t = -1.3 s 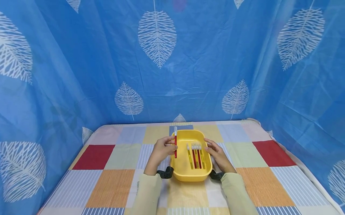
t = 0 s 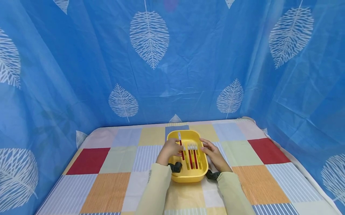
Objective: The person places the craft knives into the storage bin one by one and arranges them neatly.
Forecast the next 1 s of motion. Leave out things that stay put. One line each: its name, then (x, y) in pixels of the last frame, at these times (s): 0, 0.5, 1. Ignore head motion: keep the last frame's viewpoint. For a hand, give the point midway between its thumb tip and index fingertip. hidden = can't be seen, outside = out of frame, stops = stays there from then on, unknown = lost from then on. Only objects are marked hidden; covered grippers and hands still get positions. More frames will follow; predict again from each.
red craft knife: (181, 148) (183, 153) (184, 158)
left hand: (183, 144) (186, 154) (184, 152)

